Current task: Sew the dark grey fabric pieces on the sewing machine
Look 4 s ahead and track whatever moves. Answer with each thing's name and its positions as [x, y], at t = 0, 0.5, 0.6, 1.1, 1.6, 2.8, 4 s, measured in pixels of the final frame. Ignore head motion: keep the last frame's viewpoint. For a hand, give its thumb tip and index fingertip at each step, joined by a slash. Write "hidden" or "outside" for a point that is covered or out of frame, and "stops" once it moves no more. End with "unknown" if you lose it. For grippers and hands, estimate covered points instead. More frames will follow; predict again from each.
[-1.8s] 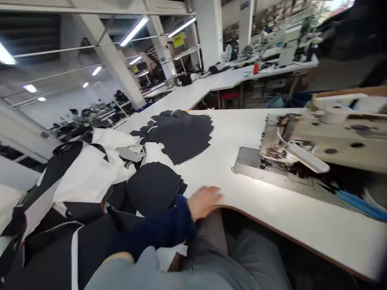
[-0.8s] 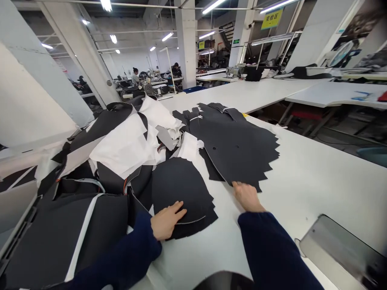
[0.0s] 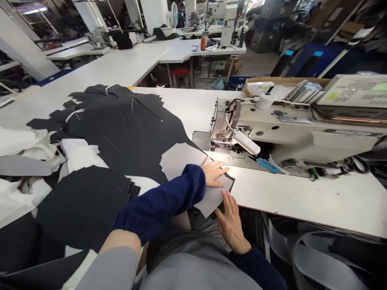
large dark grey fabric panel: [148, 141] [143, 133] [138, 132] [137, 130] [142, 127] [141, 125] [139, 126]
small rounded two-tone grey fabric piece: [192, 173] [189, 167] [181, 161] [179, 148] [180, 147] [184, 144] [183, 140]
left hand: [225, 185]/[230, 168] [219, 167]/[215, 166] [211, 161]/[208, 160] [207, 146]/[204, 147] [208, 142]/[207, 143] [200, 161]/[211, 158] [200, 156]/[208, 155]
right hand: [222, 212]/[215, 210] [215, 204]/[209, 203] [208, 195]/[203, 194] [208, 174]/[203, 175] [212, 172]/[206, 174] [211, 174]/[205, 166] [214, 164]/[207, 159]

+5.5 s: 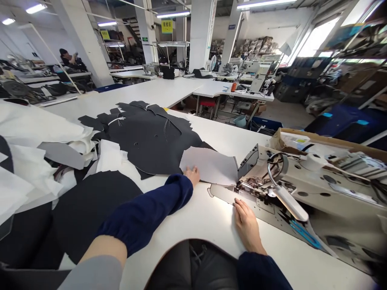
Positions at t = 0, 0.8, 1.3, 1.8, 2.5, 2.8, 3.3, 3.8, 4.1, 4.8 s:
large dark grey fabric panel: [160, 145] [194, 206] hidden hidden hidden hidden hidden hidden hidden hidden
small rounded two-tone grey fabric piece: [209, 166] [240, 283] hidden hidden hidden hidden hidden hidden hidden hidden
large dark grey fabric panel: hidden [159, 139] [159, 139] [159, 139] [167, 134] [168, 144] [195, 167] [189, 165] [186, 163] [161, 155]
small rounded two-tone grey fabric piece: [91, 208] [91, 208] [91, 208] [91, 208] [107, 208] [103, 203] [113, 208] [118, 207] [149, 196] [205, 199]
left hand: [193, 174]/[197, 169] [186, 244]/[207, 253] outside [158, 246]/[165, 224] [73, 274]/[102, 238] [79, 198]/[90, 203] [172, 209]/[179, 194] [133, 239]/[145, 230] [185, 206]/[182, 206] [241, 213]/[238, 206]
right hand: [236, 210]/[232, 205] outside unknown

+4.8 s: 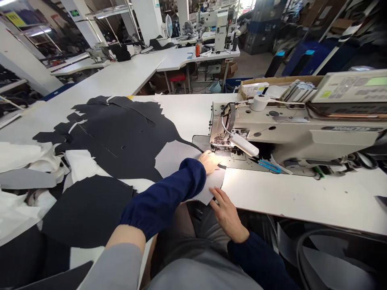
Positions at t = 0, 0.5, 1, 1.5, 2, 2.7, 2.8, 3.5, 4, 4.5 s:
large dark grey fabric panel: [142, 145] [134, 141] [135, 140] [137, 140] [132, 141] stops
small rounded two-tone grey fabric piece: [186, 168] [176, 156] [183, 151] [182, 149] [188, 149] [188, 144] [188, 143] [186, 140] [187, 137] [184, 135]
left hand: [219, 168]/[217, 163] [206, 153]/[203, 155] [209, 147]/[209, 148] [209, 146]/[211, 146] [195, 172]/[205, 168] [202, 162]/[212, 158] [202, 160]/[212, 156] [201, 162]/[210, 158] [204, 152]/[212, 149] [203, 152]/[212, 149]
right hand: [218, 203]/[209, 202] [208, 189]/[201, 190] [211, 180]/[205, 181] [211, 179]/[205, 181] [206, 185]/[201, 180] [207, 173]/[205, 166] [208, 170]/[206, 164] [216, 168]/[209, 164] [215, 165]/[210, 161] [213, 165]/[209, 161]

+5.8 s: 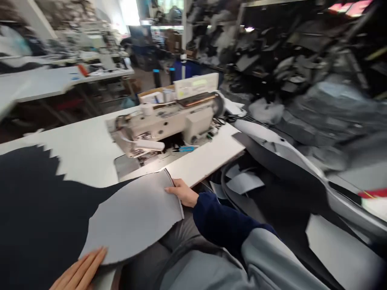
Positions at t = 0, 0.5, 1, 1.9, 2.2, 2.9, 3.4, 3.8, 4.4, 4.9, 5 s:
large dark grey fabric panel: [48, 226] [268, 213] hidden hidden hidden hidden hidden hidden hidden hidden hidden
small rounded two-tone grey fabric piece: [134, 216] [341, 251] hidden hidden hidden hidden hidden hidden hidden hidden hidden
large dark grey fabric panel: [24, 165] [24, 165] [24, 165] [3, 215] outside outside outside outside outside outside outside
small rounded two-tone grey fabric piece: outside outside outside outside [134, 196] [104, 194] [107, 181] [107, 180] [109, 178] [107, 177] [108, 175]
left hand: [77, 277]/[102, 250] [213, 237]/[220, 231] outside/[67, 270] [49, 230]/[61, 228] [156, 181]/[154, 166] [135, 168]/[133, 169] [135, 159]/[133, 159] [135, 158]/[134, 157] [130, 188]/[141, 179] [134, 181]/[143, 172] [135, 178]/[143, 169]

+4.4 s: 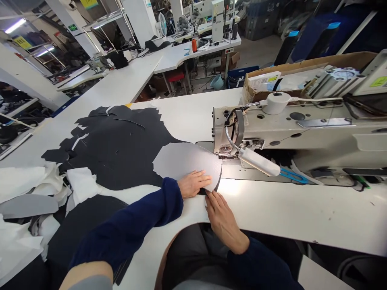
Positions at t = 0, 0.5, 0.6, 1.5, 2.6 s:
small rounded two-tone grey fabric piece: [186, 165] [186, 163] [186, 161] [185, 154] [185, 148]
left hand: [200, 187]/[212, 182] [205, 181]/[216, 176] [206, 178]/[216, 173] [205, 174]/[216, 170] [210, 162]/[217, 158]
right hand: [211, 207]/[206, 198] [210, 197]/[209, 188] [212, 193]/[210, 185] [223, 183]/[217, 178] [221, 178]/[216, 172]

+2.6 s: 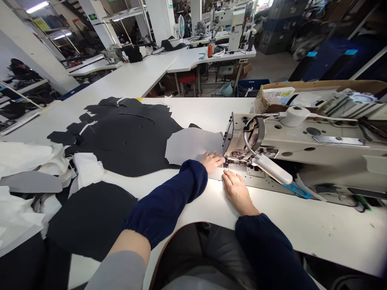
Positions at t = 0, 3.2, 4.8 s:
large dark grey fabric panel: hidden [124, 135] [147, 157]
small rounded two-tone grey fabric piece: [88, 217] [66, 230] [204, 201]
left hand: [216, 164]/[223, 162] [117, 236]/[117, 218] [239, 195]/[238, 190]
right hand: [227, 182]/[222, 176] [176, 183]/[174, 174] [241, 242]/[233, 237]

